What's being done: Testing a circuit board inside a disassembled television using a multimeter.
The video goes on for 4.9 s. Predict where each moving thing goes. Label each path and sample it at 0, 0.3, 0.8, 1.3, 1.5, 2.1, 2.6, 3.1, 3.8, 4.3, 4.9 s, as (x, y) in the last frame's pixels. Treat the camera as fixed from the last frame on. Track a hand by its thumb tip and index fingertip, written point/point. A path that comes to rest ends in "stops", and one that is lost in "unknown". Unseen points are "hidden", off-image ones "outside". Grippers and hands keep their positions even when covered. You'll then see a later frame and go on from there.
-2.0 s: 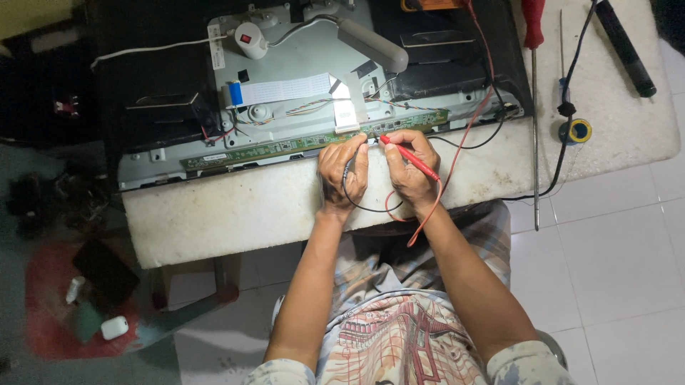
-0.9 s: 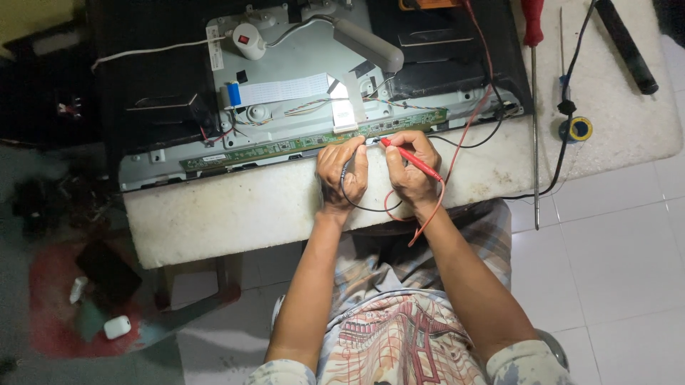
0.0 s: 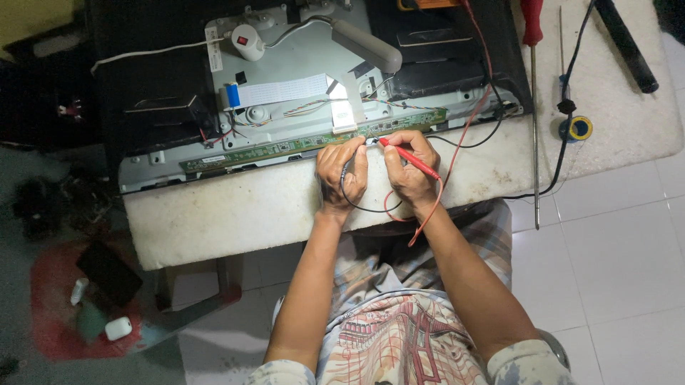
red multimeter probe: (411, 158) (411, 158) (412, 159) (409, 161) (409, 160) (476, 153) (483, 157) (479, 157) (478, 157) (477, 156) (463, 160)
black multimeter probe: (349, 161) (349, 162) (347, 162) (347, 167) (349, 164) (345, 136) hidden hidden hidden hidden hidden
left hand: (362, 147)/(364, 140) (361, 147)/(363, 140) (362, 146)/(364, 139) (361, 149)/(365, 143) (362, 149)/(365, 143) (364, 118)/(366, 113) (356, 54)/(353, 57) (364, 65)/(357, 76) (388, 76)/(381, 73) (381, 109)/(359, 79) (358, 195)/(346, 180)
right hand: (389, 145)/(393, 145) (389, 146)/(393, 145) (389, 145)/(393, 144) (389, 149)/(391, 146) (390, 149)/(393, 146) (453, 135)/(456, 134) (460, 138)/(463, 133) (458, 139)/(459, 134) (456, 139)/(458, 135) (453, 139)/(461, 136) (466, 140)/(442, 130)

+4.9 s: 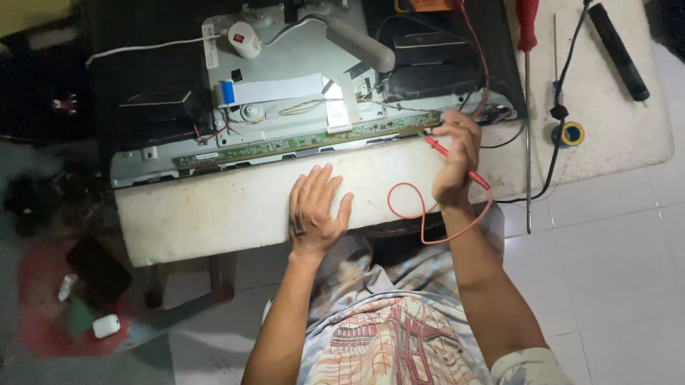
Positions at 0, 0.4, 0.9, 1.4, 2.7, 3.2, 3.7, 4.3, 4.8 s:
red multimeter probe: (456, 163) (482, 146) (477, 154) (467, 151) stops
left hand: (351, 195)/(339, 180) (352, 192)/(340, 177) (301, 198)/(272, 177) (312, 186)/(261, 156) (313, 168)/(294, 147) (343, 131)/(332, 109) (339, 130)/(347, 114) (318, 191)/(308, 171) (309, 212)/(302, 193)
right hand: (459, 143)/(436, 132) (500, 128)/(467, 116) (478, 125)/(456, 130) (453, 127)/(446, 129) (457, 128)/(451, 128) (455, 130)/(452, 128) (452, 129)/(451, 129) (444, 132)/(446, 131) (443, 131)/(447, 131)

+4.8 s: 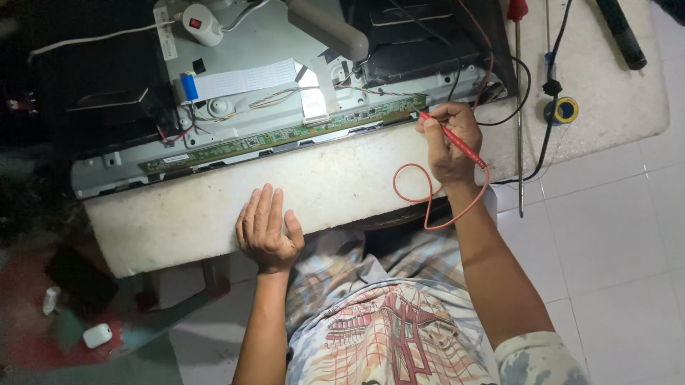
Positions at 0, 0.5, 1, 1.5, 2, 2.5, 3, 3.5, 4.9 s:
left hand: (292, 212)/(282, 192) (291, 212)/(281, 191) (290, 211)/(281, 191) (290, 211)/(281, 191) (286, 228)/(259, 200) (279, 220)/(257, 197) (283, 214)/(261, 193) (324, 145)/(295, 106) (324, 142)/(294, 105)

